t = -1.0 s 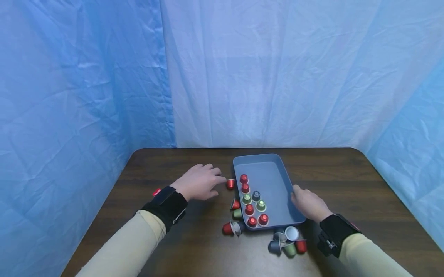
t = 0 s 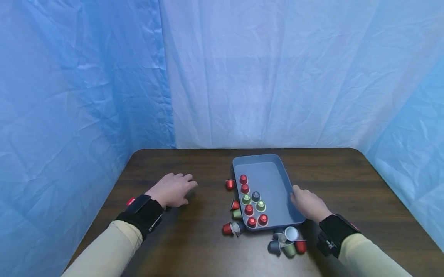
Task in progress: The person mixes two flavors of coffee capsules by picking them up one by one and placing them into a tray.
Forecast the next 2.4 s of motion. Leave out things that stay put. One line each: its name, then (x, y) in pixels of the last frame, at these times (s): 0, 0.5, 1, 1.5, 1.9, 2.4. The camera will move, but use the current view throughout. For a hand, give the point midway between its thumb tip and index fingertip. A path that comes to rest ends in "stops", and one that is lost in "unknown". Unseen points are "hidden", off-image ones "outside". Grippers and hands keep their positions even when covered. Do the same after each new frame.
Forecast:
left hand: (190, 194) (184, 197) (183, 198) (190, 190) (199, 185) (215, 182)

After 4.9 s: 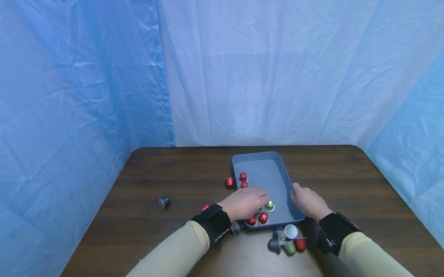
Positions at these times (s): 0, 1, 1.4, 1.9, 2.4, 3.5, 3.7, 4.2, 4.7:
dark gray coffee capsule: (164, 202) (164, 202) hidden hidden hidden (177, 197) (183, 192) (189, 183) (194, 178)
left hand: (261, 209) (232, 196) (201, 190) (179, 192) (173, 200) (178, 199) (185, 195) (191, 186) (197, 180)

